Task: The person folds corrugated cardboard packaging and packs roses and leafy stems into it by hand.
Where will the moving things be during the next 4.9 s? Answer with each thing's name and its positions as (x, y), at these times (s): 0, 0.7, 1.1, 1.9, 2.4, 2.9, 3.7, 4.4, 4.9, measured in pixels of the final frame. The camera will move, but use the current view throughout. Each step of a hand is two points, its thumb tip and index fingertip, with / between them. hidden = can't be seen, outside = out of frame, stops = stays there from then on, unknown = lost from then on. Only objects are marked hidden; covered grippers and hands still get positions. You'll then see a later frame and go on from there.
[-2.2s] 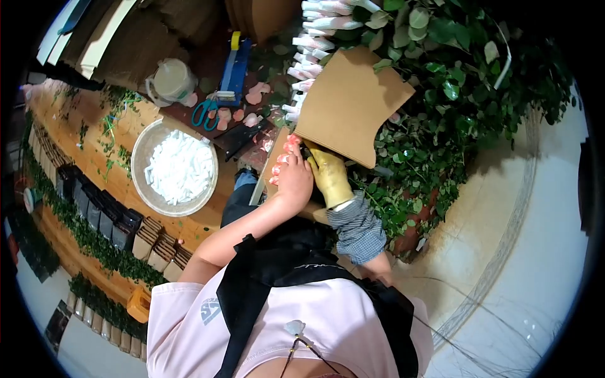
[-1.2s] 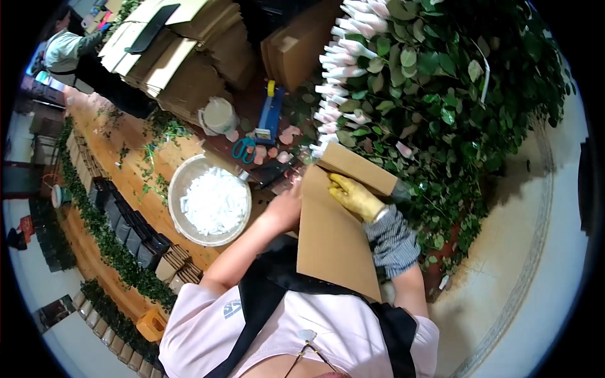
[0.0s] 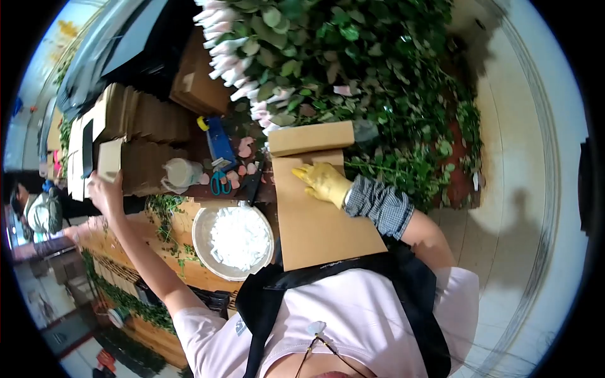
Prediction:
corrugated cardboard wrapping sheet: (320, 208) (318, 208) (322, 192) (320, 174) (323, 176) (323, 169) (312, 170) stops
small cardboard insert: (110, 159) (289, 179) (288, 183) (288, 168) stops
pink rose with leafy stem: hidden hidden hidden (379, 110) (378, 120) (340, 184) (331, 186) (328, 188) (320, 195)
pink rose with leafy stem: hidden hidden hidden hidden hidden hidden (402, 90) (374, 141) (325, 185)
pink rose with leafy stem: hidden hidden hidden hidden hidden hidden hidden (427, 79) (333, 175)
white foam net sleeve: hidden hidden hidden hidden hidden hidden (365, 65) (326, 147) (281, 188)
white foam net sleeve: hidden hidden hidden hidden (329, 113) (303, 196) stops
white foam net sleeve: hidden hidden hidden hidden hidden hidden hidden (379, 12) (293, 177)
left hand: (118, 171)/(95, 172) (287, 184)/(278, 189) (314, 229)/(323, 220) (306, 193)/(299, 192) (310, 190)/(304, 187) (306, 203)/(306, 194) (301, 193)/(301, 187) (302, 192)/(301, 186) (298, 193)/(296, 178)
right hand: (308, 188)/(296, 169) (310, 178)/(307, 163) (303, 199)/(295, 168) (407, 117)/(404, 106) (448, 143)/(439, 131) (395, 178)/(391, 160) (447, 125)/(452, 111) (464, 150)/(463, 125) (387, 173)/(380, 162)

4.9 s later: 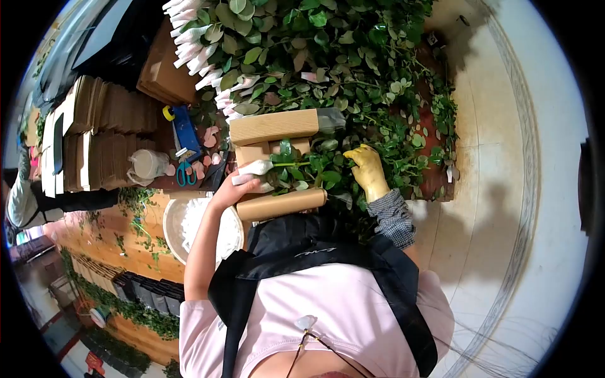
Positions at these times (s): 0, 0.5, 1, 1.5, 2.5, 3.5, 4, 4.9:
pink rose with leafy stem: (288, 176) (283, 178) (292, 180) (296, 156) (288, 154) hidden hidden hidden
pink rose with leafy stem: (298, 164) (320, 142) (293, 152) (276, 166) (276, 166) hidden hidden hidden
white foam net sleeve: (244, 179) (253, 179) (271, 181) (202, 180) hidden hidden hidden hidden
white foam net sleeve: (256, 167) (280, 134) (253, 154) (259, 167) hidden hidden hidden hidden
left hand: (260, 183)/(259, 168) (263, 185)/(264, 173) (284, 190)/(280, 170) (202, 181)/(203, 179) (267, 184)/(268, 163) (263, 185)/(268, 174) (258, 185)/(261, 173) (259, 191)/(265, 171)
right hand: (354, 163)/(347, 152) (382, 163)/(379, 145) (362, 152)/(355, 135) (313, 172)/(304, 161) (302, 168)/(294, 160) (345, 149)/(341, 137) (350, 158)/(348, 147) (380, 90)/(382, 79)

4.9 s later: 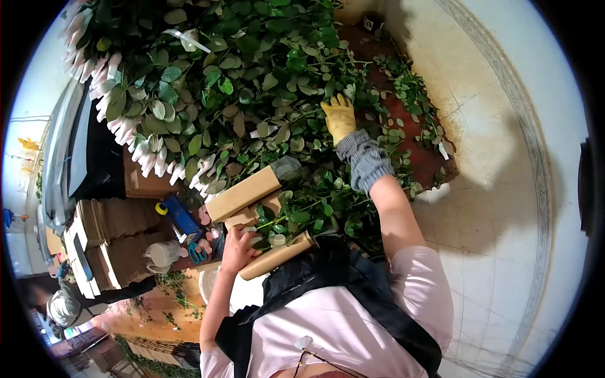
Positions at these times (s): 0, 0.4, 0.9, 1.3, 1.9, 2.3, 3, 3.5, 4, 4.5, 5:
pink rose with leafy stem: hidden (301, 140) (303, 102) (266, 201) (263, 214) stops
pink rose with leafy stem: hidden hidden hidden hidden hidden hidden (324, 135) (276, 201) (282, 195) (235, 217) (235, 217)
white foam net sleeve: hidden (260, 151) (260, 97) hidden hidden hidden hidden hidden hidden hidden (240, 224)
white foam net sleeve: hidden hidden hidden hidden hidden hidden (262, 159) (230, 221) (238, 216) stops
left hand: (256, 251)/(253, 234) (254, 249)/(247, 227) (252, 248)/(248, 227) (253, 248)/(245, 233) (252, 245)/(244, 225) (251, 247)/(245, 227) (252, 246)/(245, 225) (253, 248)/(246, 229) (254, 247)/(250, 232) (235, 245)/(236, 245) (210, 247)/(211, 248)
right hand: (328, 111)/(325, 100) (335, 128)/(334, 120) (351, 119)/(338, 105) (298, 194)/(293, 196) (307, 211)/(299, 202) (312, 153)/(312, 151) (419, 124)/(412, 115) (337, 191)/(333, 182) (336, 188)/(335, 180) (233, 247)/(220, 237) (262, 237)/(267, 233)

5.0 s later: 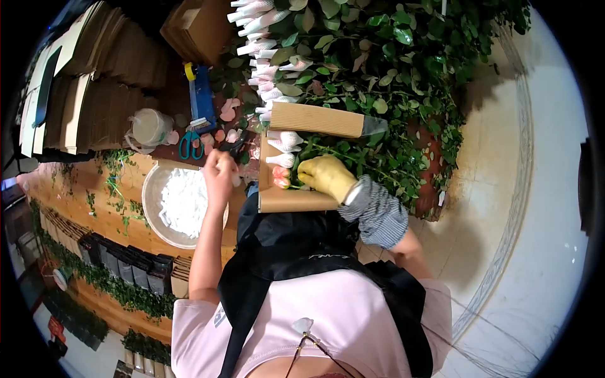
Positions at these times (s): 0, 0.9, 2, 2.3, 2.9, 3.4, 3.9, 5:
pink rose with leafy stem: (291, 161) (291, 161) (291, 161) (291, 161) (291, 161) (284, 161) (277, 163) (286, 164)
pink rose with leafy stem: (293, 148) (293, 148) (293, 148) (293, 148) (293, 148) (293, 148) (293, 148) (278, 150)
left hand: (234, 152)/(232, 154) (280, 147)/(270, 148) (179, 204)/(160, 201) (259, 168)/(258, 168) (265, 169)/(267, 163) (287, 181)/(280, 180) (287, 181)/(279, 181) (283, 155)/(271, 140)
right hand: (301, 174)/(306, 173) (307, 153)/(310, 157) (306, 163)/(303, 149) (297, 184)/(303, 172) (288, 179)/(293, 178) (293, 175)/(297, 169) (286, 163)/(299, 159) (298, 164)/(298, 150)

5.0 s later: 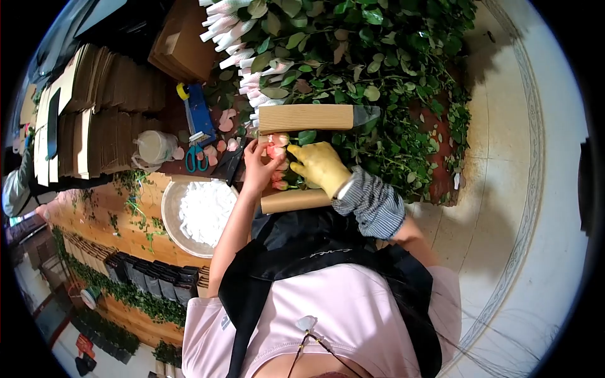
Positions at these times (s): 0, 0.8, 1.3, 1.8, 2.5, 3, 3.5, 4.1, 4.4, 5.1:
corrugated cardboard wrapping sheet: (299, 153) (299, 153) (300, 193) (297, 171) (303, 172) (301, 171) (304, 172) (304, 169) (305, 152) (309, 153)
small cardboard insert: hidden hidden hidden hidden (81, 129) (67, 133) (280, 162) (274, 158) (299, 162) (299, 162)
left hand: (281, 157)/(268, 144) (272, 160)/(278, 165) (278, 160)/(282, 165) (188, 148)/(198, 149) (90, 147)/(75, 145) (78, 150)/(53, 149) (274, 161)/(273, 163) (302, 204)/(290, 181) (290, 199)/(288, 188) (294, 202)/(294, 197)
right hand: (294, 164)/(293, 149) (289, 162)/(287, 142) (341, 223)/(341, 207) (299, 170)/(287, 138) (300, 168)/(288, 138) (299, 168)/(288, 139) (301, 167)/(295, 145) (289, 164)/(281, 146) (373, 139)/(372, 125) (356, 111)/(357, 112)

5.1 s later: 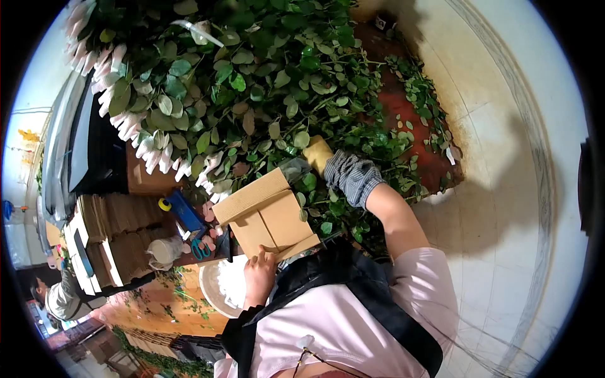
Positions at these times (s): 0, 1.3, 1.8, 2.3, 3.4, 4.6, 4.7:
pink rose with leafy stem: hidden (257, 158) (242, 192) (271, 242) (289, 242) stops
left hand: (272, 263)/(270, 259) (272, 263)/(270, 259) (271, 262)/(272, 256) (264, 254)/(263, 240) (268, 258)/(263, 248) stops
right hand: (306, 154)/(309, 154) (289, 134)/(285, 132) (282, 161)/(276, 157) (330, 219)/(306, 194) (331, 221)/(325, 213) (311, 164)/(302, 155) (315, 188)/(312, 181)

